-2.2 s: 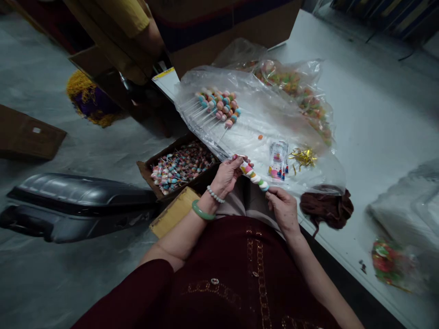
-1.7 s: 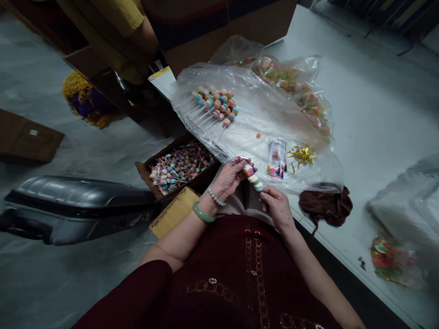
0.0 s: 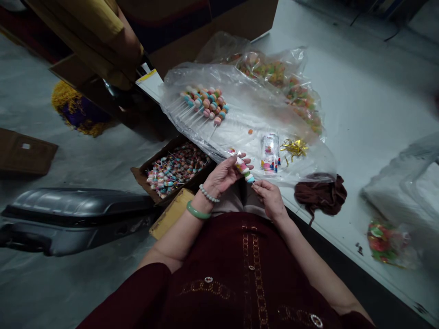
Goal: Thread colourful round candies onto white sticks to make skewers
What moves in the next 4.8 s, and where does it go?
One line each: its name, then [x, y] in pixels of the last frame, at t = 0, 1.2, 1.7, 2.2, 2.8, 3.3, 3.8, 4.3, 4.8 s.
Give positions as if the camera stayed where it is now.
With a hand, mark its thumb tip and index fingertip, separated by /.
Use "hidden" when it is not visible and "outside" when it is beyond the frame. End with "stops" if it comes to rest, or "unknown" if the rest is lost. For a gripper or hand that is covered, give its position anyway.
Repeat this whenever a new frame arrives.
clear printed candy wrapper: [238, 160] [235, 156] [238, 151] [235, 158] [234, 157] [235, 153] [236, 159] [239, 160] [238, 162]
left hand: [241, 157]/[244, 157] [240, 154]/[243, 156] [243, 156]/[249, 160] [233, 148]/[239, 151] [236, 150]/[245, 158] [245, 154]/[251, 162] [240, 156]/[239, 158] [248, 160]/[244, 163] [246, 159]/[243, 163]
right hand: [253, 186]/[255, 189] [253, 181]/[254, 184] [249, 182]/[252, 182] [252, 182]/[253, 183] [245, 179]/[248, 182] [250, 177]/[252, 181] [252, 178]/[252, 174] [257, 173]/[258, 179] [254, 177]/[253, 177]

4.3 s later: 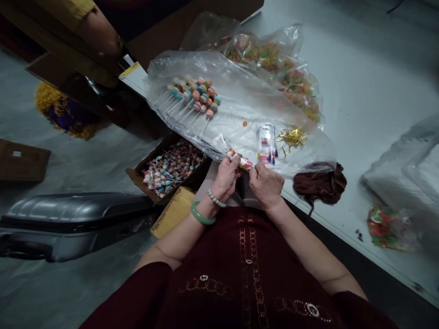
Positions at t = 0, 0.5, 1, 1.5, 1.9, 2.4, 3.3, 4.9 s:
pastel candy skewer: [240, 161] [238, 162] [238, 160] [232, 154] [235, 151] [234, 157] [234, 154] [232, 158]
clear printed candy wrapper: [233, 154] [232, 156] [233, 156] [227, 147] [232, 148] [232, 154] [232, 152] [230, 156]
left hand: [242, 154]/[239, 157] [240, 153]/[237, 158] [245, 156]/[242, 159] [235, 148]/[235, 153] [244, 155]/[243, 161] [251, 173]/[247, 163] [246, 165]/[242, 169] [242, 175]/[240, 182]
right hand: [253, 167]/[254, 173] [250, 171]/[249, 171] [250, 167]/[250, 172] [245, 176]/[244, 179] [247, 172]/[246, 174] [254, 176]/[250, 166] [251, 176]/[249, 164] [246, 172]/[244, 171]

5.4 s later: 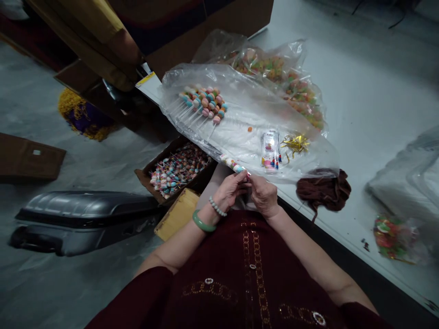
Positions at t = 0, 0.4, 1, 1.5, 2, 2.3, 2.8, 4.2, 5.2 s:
pastel candy skewer: [233, 165] [232, 161] [251, 163] [263, 166] [247, 160] [249, 162] [254, 165] [254, 164] [260, 202]
clear printed candy wrapper: [231, 164] [230, 158] [250, 161] [265, 164] [249, 158] [250, 160] [256, 163] [256, 163] [262, 203]
gold twist tie: hidden hidden hidden hidden hidden hidden hidden [247, 170] [246, 192]
left hand: [247, 169]/[247, 176] [246, 164]/[245, 170] [263, 179]/[264, 174] [257, 176]/[253, 183] [245, 168]/[240, 176] [245, 173]/[242, 178] [255, 171]/[247, 179] [254, 171]/[246, 179] [250, 194]/[244, 196]
right hand: [253, 181]/[247, 178] [251, 182]/[248, 174] [256, 181]/[255, 181] [262, 162]/[261, 163] [290, 161]/[285, 163] [291, 162]/[288, 163] [255, 171]/[252, 174] [253, 175]/[246, 172] [246, 198]/[246, 199]

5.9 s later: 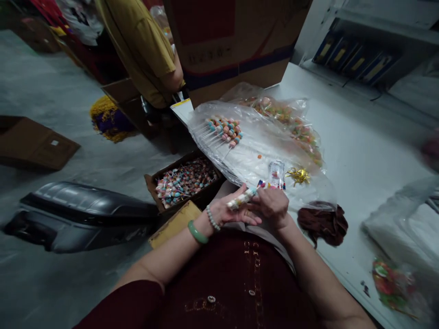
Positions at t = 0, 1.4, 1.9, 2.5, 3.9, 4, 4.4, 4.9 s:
blue, orange and pink candy skewer: hidden hidden hidden hidden [276, 183] [282, 184] [275, 178] [269, 175]
clear printed candy wrapper: hidden [273, 178] [275, 171] [228, 168] [242, 170] [245, 169] [238, 167] [238, 159]
left hand: [250, 182]/[259, 200] [267, 180]/[265, 185] [270, 178]/[268, 180] [229, 161]/[230, 167] [248, 166]/[243, 170] [251, 167]/[246, 170] [245, 164]/[236, 162] [243, 150]/[242, 156]
right hand: [255, 192]/[255, 196] [278, 183]/[278, 184] [274, 183]/[271, 183] [234, 159]/[235, 164] [285, 199]/[284, 200] [288, 201]/[286, 203] [282, 194]/[281, 195] [276, 187]/[275, 189]

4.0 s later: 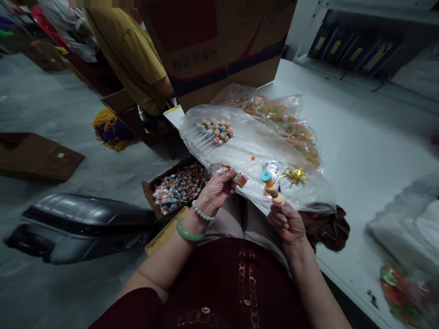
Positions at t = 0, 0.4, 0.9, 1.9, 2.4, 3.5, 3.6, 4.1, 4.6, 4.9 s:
blue, orange and pink candy skewer: [272, 188] [266, 181] [261, 178] [252, 184] [246, 190] [243, 181] [243, 180] [245, 185] [247, 187] [249, 187]
clear printed candy wrapper: [231, 175] [227, 171] [228, 163] [223, 170] [234, 175] [239, 175] [239, 175] [239, 177] [243, 183] [245, 182]
left hand: [238, 171]/[233, 175] [234, 168]/[226, 166] [233, 154]/[233, 160] [225, 165]/[227, 168] [240, 170]/[239, 173] [248, 179]/[249, 186] [248, 179]/[250, 187] [247, 179]/[247, 182] [248, 182]/[246, 183] [251, 183]/[250, 183]
right hand: [278, 207]/[277, 209] [274, 198]/[273, 199] [268, 191]/[268, 193] [261, 205]/[259, 203] [261, 209]/[256, 207] [250, 196]/[247, 196] [251, 195]/[248, 197] [253, 196]/[253, 201] [253, 195]/[255, 205] [255, 196]/[256, 205]

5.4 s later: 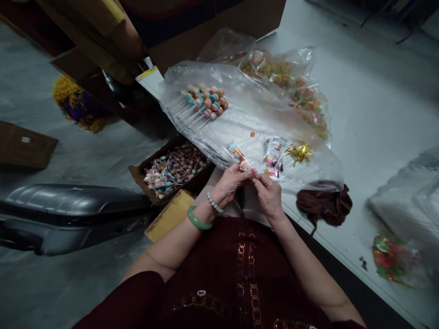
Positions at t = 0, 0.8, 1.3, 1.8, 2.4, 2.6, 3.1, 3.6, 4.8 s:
blue, orange and pink candy skewer: [242, 162] [234, 164] [245, 161] [262, 165] [261, 163] [258, 159] [256, 155] [269, 168] hidden
clear printed candy wrapper: [241, 160] [233, 162] [244, 160] [262, 163] [263, 161] [260, 158] [258, 153] [270, 167] hidden
gold twist tie: hidden hidden hidden hidden hidden hidden [292, 169] [254, 174] [245, 174]
left hand: [255, 169]/[249, 170] [245, 164]/[247, 171] [257, 177]/[263, 174] [263, 186]/[259, 197] [251, 174]/[246, 182] [248, 169]/[243, 176] [249, 169]/[245, 176] [263, 179]/[257, 185] [256, 178]/[251, 187]
right hand: [253, 180]/[250, 184] [246, 184]/[245, 176] [252, 179]/[252, 183] [260, 183]/[258, 171] [278, 169]/[276, 170] [298, 161]/[295, 162] [293, 172]/[290, 169] [261, 179]/[256, 178] unknown

